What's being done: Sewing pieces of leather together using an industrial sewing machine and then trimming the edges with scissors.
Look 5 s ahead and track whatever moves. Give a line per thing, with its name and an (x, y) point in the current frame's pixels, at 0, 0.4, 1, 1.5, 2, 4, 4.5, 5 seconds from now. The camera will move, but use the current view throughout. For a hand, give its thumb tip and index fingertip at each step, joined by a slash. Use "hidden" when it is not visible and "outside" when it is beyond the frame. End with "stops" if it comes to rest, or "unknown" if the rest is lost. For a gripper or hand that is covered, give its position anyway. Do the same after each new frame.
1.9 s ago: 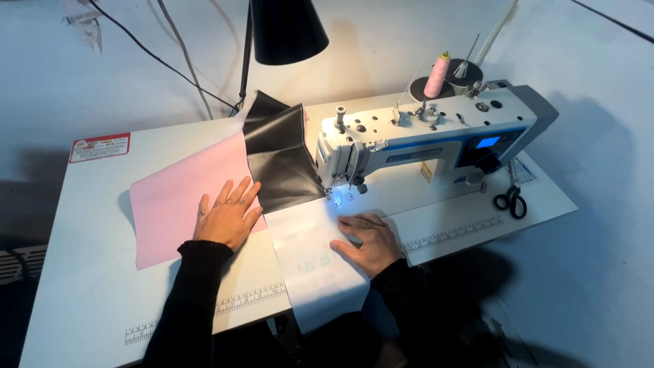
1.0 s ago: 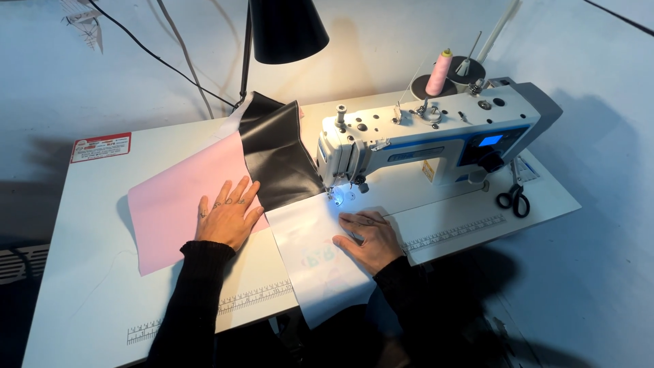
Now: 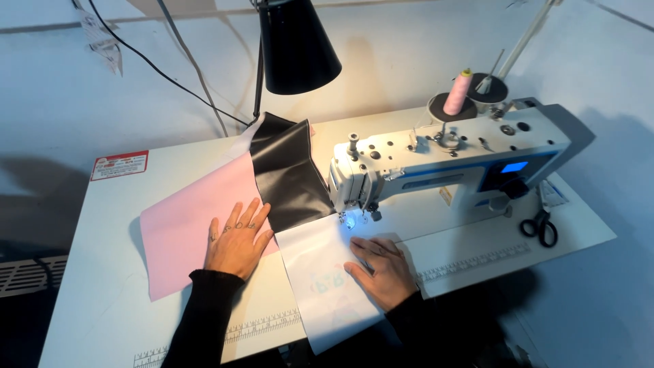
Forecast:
pink, black and white stitched leather panels: (269, 227) (268, 221) (268, 237) (287, 268) (288, 265) (294, 294) (295, 283) (285, 279)
left hand: (269, 233)/(265, 206) (268, 237)/(269, 207) (269, 299)/(265, 260) (316, 278)/(322, 244) (302, 236)/(316, 221) (327, 281)/(333, 275) (305, 246)/(313, 242) (297, 245)/(299, 242)
right hand: (348, 268)/(353, 247) (353, 268)/(355, 243) (370, 254)/(375, 237) (380, 247)/(387, 226) (384, 247)/(391, 241) unknown

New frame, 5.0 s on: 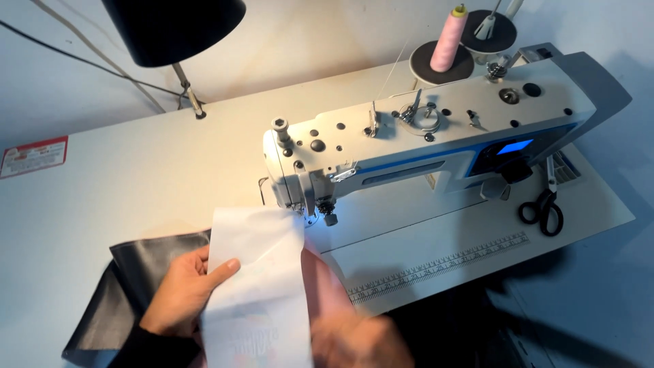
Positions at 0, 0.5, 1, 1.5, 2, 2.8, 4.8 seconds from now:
pink, black and white stitched leather panels: (220, 302) (225, 298) (231, 294) (215, 300) (217, 304) (212, 303) (208, 300)
left hand: (235, 260)/(243, 251) (242, 276)/(247, 258) (248, 333)/(240, 315) (274, 274)/(293, 244) (293, 265)/(302, 240) (205, 290)/(179, 267) unknown

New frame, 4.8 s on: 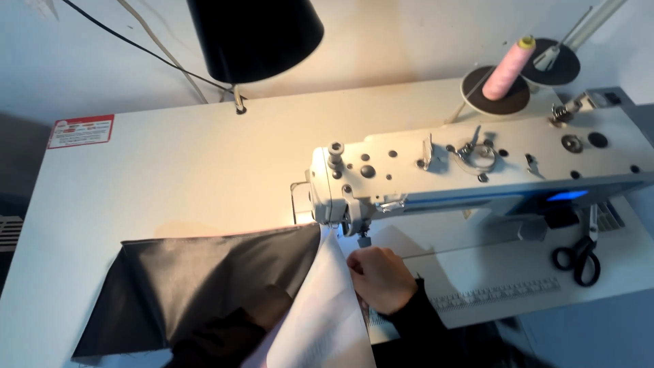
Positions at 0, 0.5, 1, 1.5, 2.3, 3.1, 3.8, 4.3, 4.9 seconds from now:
pink, black and white stitched leather panels: (240, 302) (246, 302) (238, 307) (247, 312) (245, 315) (235, 323) (244, 312) (241, 301) (233, 301)
right hand: (348, 269)/(348, 278) (349, 272)/(354, 270) (354, 285)/(348, 282) (393, 285)/(388, 271) (360, 329)/(357, 323) (364, 266)/(338, 246) (354, 274)/(346, 256) (342, 281)/(340, 262) (340, 283)/(337, 263)

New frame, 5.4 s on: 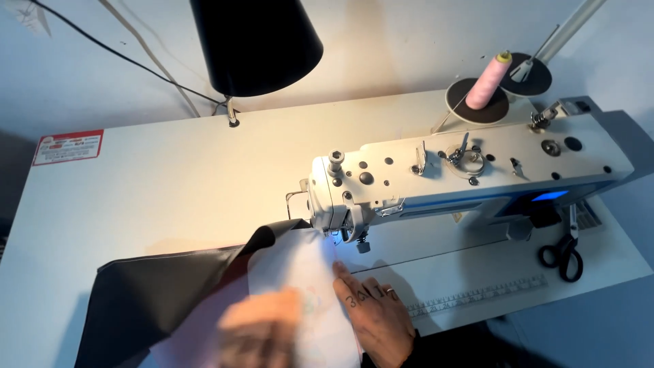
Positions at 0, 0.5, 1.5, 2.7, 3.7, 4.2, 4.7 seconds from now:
pink, black and white stitched leather panels: (230, 307) (225, 306) (236, 350) outside (244, 356) (241, 351) (240, 349)
left hand: (301, 292)/(296, 263) (324, 288)/(328, 255) (316, 280)/(321, 250) (305, 284)/(318, 259) (299, 277)/(316, 242) (306, 270)/(322, 238) (303, 265)/(320, 231)
right hand: (354, 307)/(340, 279) (374, 325)/(381, 316) outside outside outside outside outside

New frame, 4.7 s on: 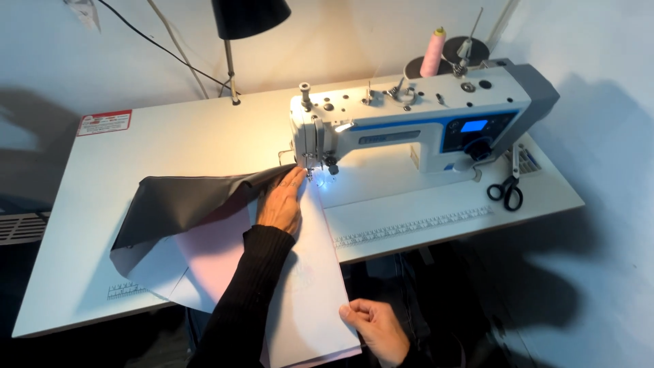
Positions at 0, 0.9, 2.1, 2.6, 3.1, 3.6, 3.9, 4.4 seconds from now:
pink, black and white stitched leather panels: (240, 254) (236, 251) (242, 243) (234, 241) (236, 243) (233, 246) (234, 242) (232, 234)
left hand: (289, 194)/(302, 170) (305, 222)/(307, 194) (299, 158)/(291, 149) (301, 165)/(296, 150) (301, 173)/(302, 158) (303, 173)/(303, 166) (297, 167)/(299, 163) (292, 153)/(297, 153)
right hand: (342, 309)/(337, 317) (343, 309)/(343, 315) (330, 244)/(336, 246) (309, 221)/(313, 207) (310, 226)/(314, 202) (310, 228)/(312, 198) (309, 225)/(311, 195) (303, 215)/(307, 186)

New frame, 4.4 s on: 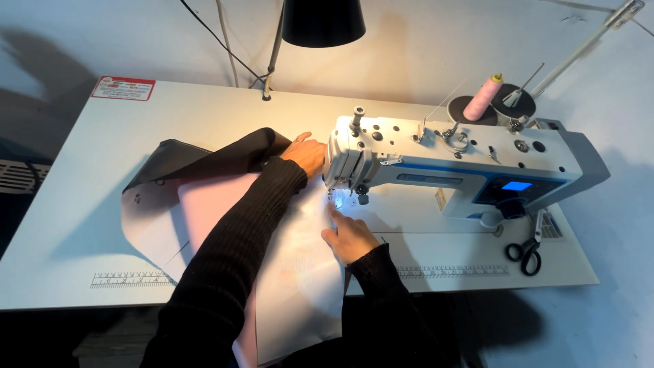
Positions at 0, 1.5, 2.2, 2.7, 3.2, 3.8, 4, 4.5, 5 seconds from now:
pink, black and white stitched leather panels: (243, 237) (244, 218) (245, 211) (243, 206) (246, 206) (246, 203) (246, 200) (246, 194) (245, 180)
left hand: (320, 161)/(325, 163) (322, 149)/(318, 145) (322, 138)/(328, 135) (320, 137)/(324, 135) (321, 131)/(325, 133) (325, 130)/(325, 134) (327, 130)/(326, 134) (325, 124)/(326, 127) (326, 117)/(325, 121)
right hand: (324, 232)/(331, 202) (326, 227)/(333, 212) (333, 248)/(335, 233) (330, 251)/(333, 235) (328, 250)/(331, 233) (329, 240)/(332, 225) (327, 238)/(330, 223) (328, 231)/(331, 216) (325, 218)/(329, 206)

